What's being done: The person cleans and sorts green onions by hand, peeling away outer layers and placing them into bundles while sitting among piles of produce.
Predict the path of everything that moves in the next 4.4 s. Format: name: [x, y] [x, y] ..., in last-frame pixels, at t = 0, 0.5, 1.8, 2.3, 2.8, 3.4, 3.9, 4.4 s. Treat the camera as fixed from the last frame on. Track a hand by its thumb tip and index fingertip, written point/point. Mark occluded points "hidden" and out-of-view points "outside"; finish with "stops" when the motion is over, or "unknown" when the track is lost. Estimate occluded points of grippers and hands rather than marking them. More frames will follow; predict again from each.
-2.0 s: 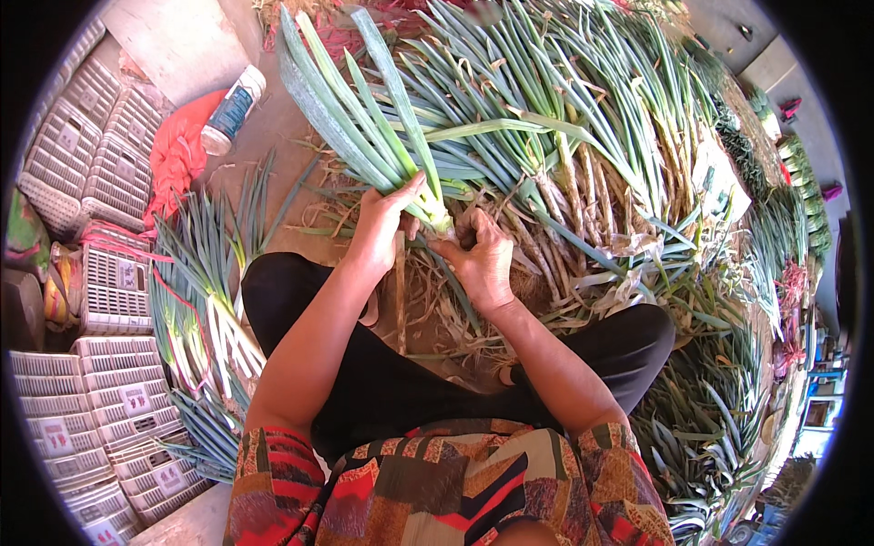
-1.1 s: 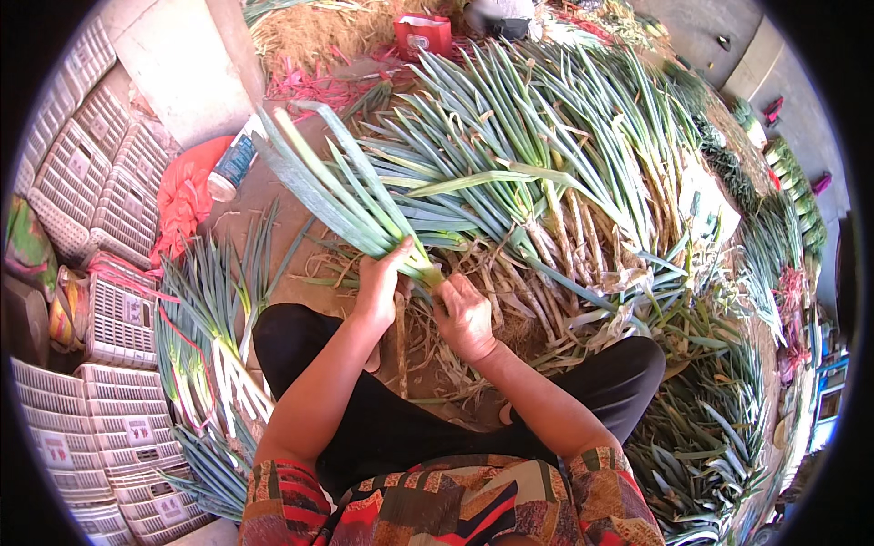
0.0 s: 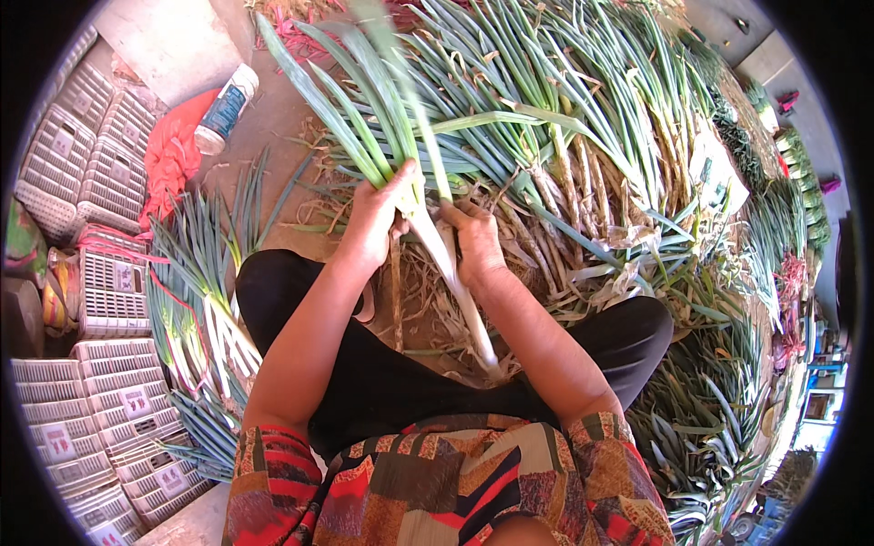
green onion: [407, 202] [410, 204] [359, 180] [327, 194] [313, 196] [309, 197] [271, 193] [348, 190]
left hand: [411, 166]/[417, 180] [415, 166]/[422, 185] [330, 128]/[351, 139] [283, 139]/[307, 145] [263, 137]/[285, 150] [255, 163]/[274, 163] [213, 178]/[231, 166] [318, 154]/[334, 162]
right hand: [445, 201]/[438, 202] [443, 225]/[450, 225] [448, 250]/[443, 222] [435, 292]/[432, 297] [462, 287]/[461, 249] [572, 225]/[549, 247] [731, 275]/[724, 274] [476, 264]/[489, 218]

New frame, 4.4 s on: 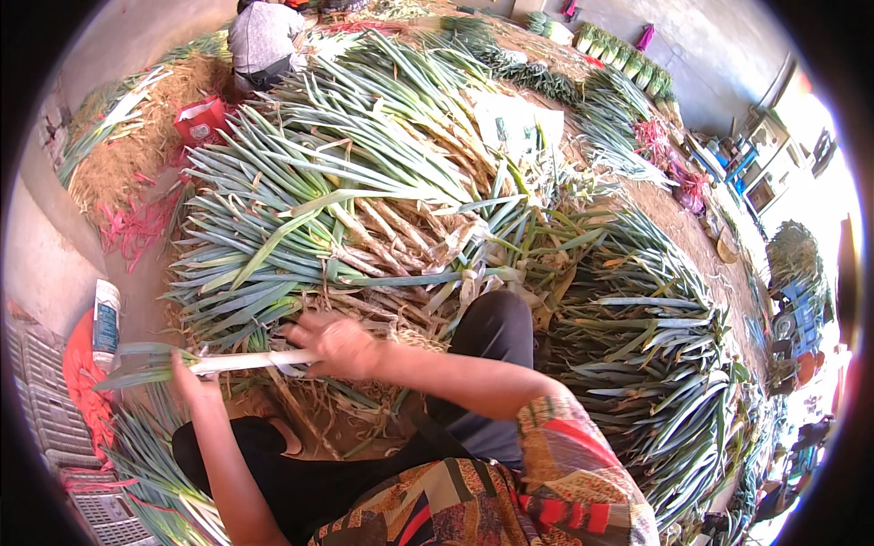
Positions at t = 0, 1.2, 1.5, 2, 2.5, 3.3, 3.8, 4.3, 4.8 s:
green onion: [208, 364] [216, 357] [212, 364] [189, 368] [179, 384] [164, 415] [172, 398] stops
green onion: [284, 389] [284, 389] [284, 389] [284, 389] [284, 389] [284, 389] [284, 389] [279, 385] [281, 365]
left hand: [173, 349]/[187, 349] [164, 339]/[179, 331] [165, 331]/[190, 336] [137, 359]/[158, 356] [125, 377]/[148, 376] [116, 391]/[135, 395] [142, 369]/[156, 371] [159, 379]/[167, 386] [161, 378]/[168, 386]
right hand: [305, 373]/[293, 334] [284, 371]/[289, 366] [302, 411]/[296, 414] [353, 279]/[340, 289] [384, 288]/[397, 259] [349, 354]/[353, 346] [264, 369]/[264, 376] [286, 422]/[299, 410] [274, 371]/[289, 370]

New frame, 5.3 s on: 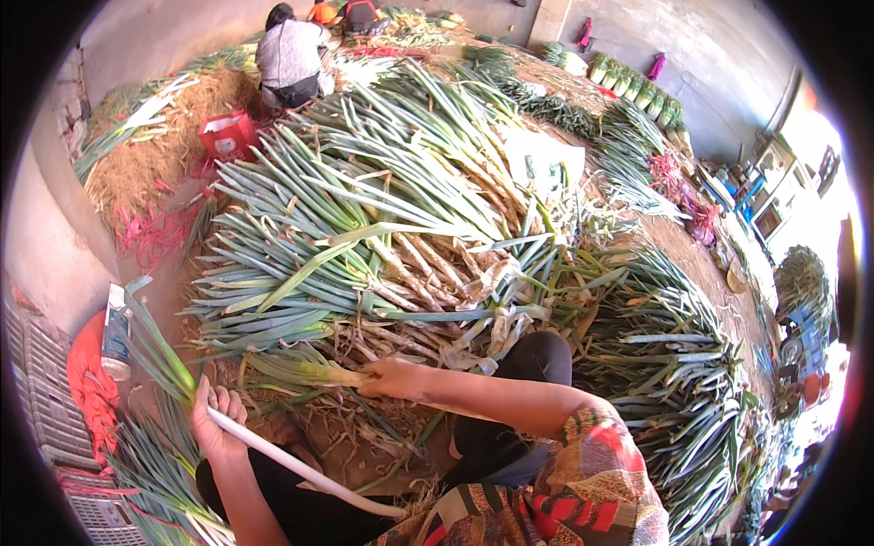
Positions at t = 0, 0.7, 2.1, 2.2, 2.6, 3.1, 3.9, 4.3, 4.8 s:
green onion: [216, 416] [265, 387] [280, 397] [272, 399] [241, 398] [259, 387] [218, 399] [249, 394] [241, 397]
green onion: [348, 378] [360, 344] [377, 358] [356, 366] [317, 386] [341, 371] [282, 382] [305, 377] [302, 381]
left hand: [198, 377]/[210, 406] [249, 352]/[270, 353] [270, 358]/[265, 364] [262, 359]/[257, 366] [222, 356]/[219, 356] [249, 349]/[264, 353] [200, 359]/[204, 358] [234, 356]/[234, 356] [230, 360]/[232, 361]
right hand: [359, 394]/[363, 385] [382, 368]/[380, 356] [399, 332]/[397, 331] [429, 321]/[427, 324] [394, 365]/[389, 342] [355, 373]/[340, 396] [467, 293]/[460, 297] [309, 373]/[313, 367] [362, 345]/[359, 342]

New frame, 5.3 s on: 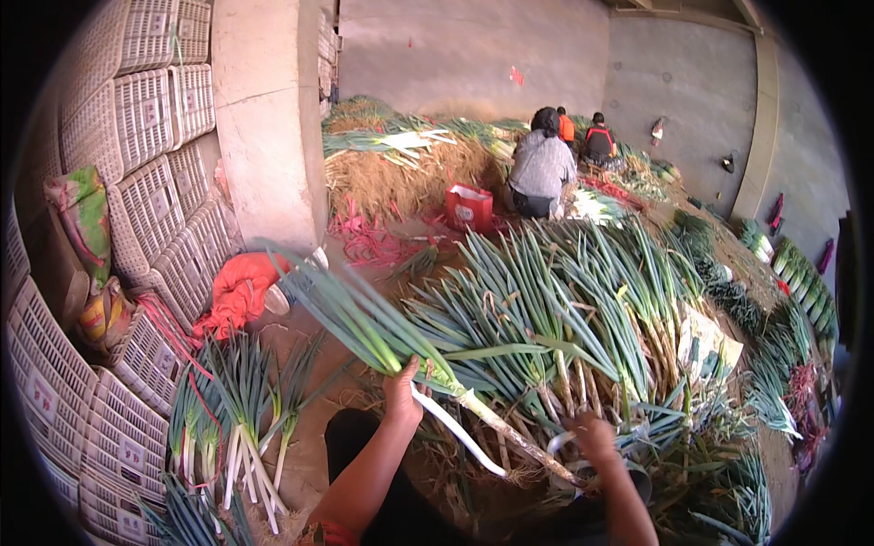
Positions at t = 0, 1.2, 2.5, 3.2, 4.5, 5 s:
green onion: [407, 385] [409, 393] [376, 383] [390, 382] [320, 367] [357, 371]
green onion: [464, 396] [464, 412] [442, 389] [440, 392] [368, 361] [377, 375]
left hand: [411, 358]/[407, 360] [422, 365]/[419, 367] [380, 349]/[382, 352] [398, 352]/[398, 350] [303, 334]/[319, 338] [366, 349]/[366, 347]
right hand: [564, 430]/[566, 420] [476, 427]/[477, 423] [659, 457]/[658, 454] [578, 435]/[585, 431] [684, 465]/[691, 468] [485, 446]/[490, 441]

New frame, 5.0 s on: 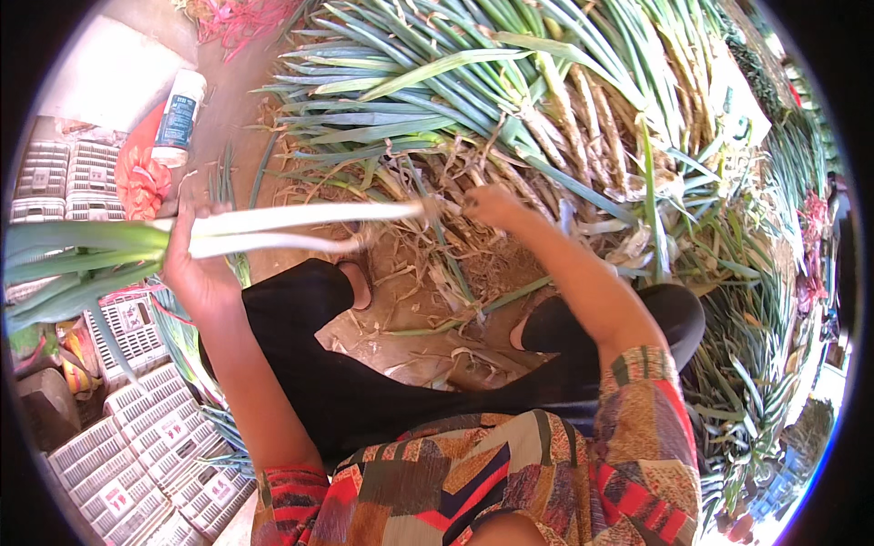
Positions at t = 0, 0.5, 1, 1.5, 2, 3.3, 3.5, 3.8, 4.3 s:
green onion: [191, 247] [204, 269] [211, 271] [106, 330] [198, 375] hidden hidden hidden hidden
green onion: [225, 224] [230, 273] [230, 263] [116, 297] [211, 367] hidden hidden hidden hidden
thick green onion: hidden [392, 207] [413, 214] [436, 219] [405, 248] [272, 237] [292, 230] [257, 220] [313, 192]
left hand: [178, 210]/[184, 200] [205, 215]/[211, 216] [208, 223]/[209, 223] [78, 316]/[82, 317] [138, 329]/[135, 319] [200, 230]/[222, 202] [206, 220]/[215, 206] [190, 217]/[199, 206] [314, 201]/[335, 225]
right hand: [464, 211]/[472, 200] [417, 248]/[428, 224] [429, 257]/[436, 247] [496, 232]/[501, 234] [492, 307]/[497, 269] [546, 156]/[539, 157] [707, 152]/[703, 154] [725, 201]/[733, 212] [415, 253]/[419, 244]

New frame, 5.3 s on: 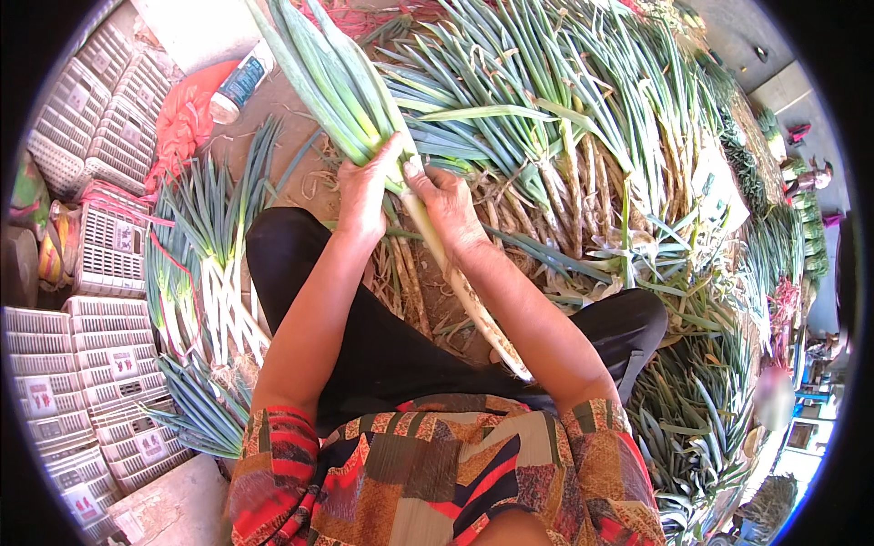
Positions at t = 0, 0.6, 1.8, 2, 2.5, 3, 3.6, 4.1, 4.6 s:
thick green onion: [407, 194] [350, 186] [419, 189] [418, 193] [355, 156] [275, 157] [340, 160] [323, 153] [389, 139]
left hand: [395, 140]/[392, 131] [286, 120]/[317, 133] [390, 134]/[401, 139] [392, 141]/[402, 145] [305, 128]/[321, 129] [236, 141]/[246, 143] [293, 122]/[308, 127] [267, 129]/[281, 133] [339, 112]/[376, 110]
right hand: [407, 174]/[410, 184] [642, 218]/[635, 226] [431, 211]/[443, 193] [427, 220]/[429, 206] [555, 241]/[553, 232] [673, 312]/[680, 304] [518, 239]/[529, 231] [684, 242]/[679, 249] [482, 241]/[469, 259]

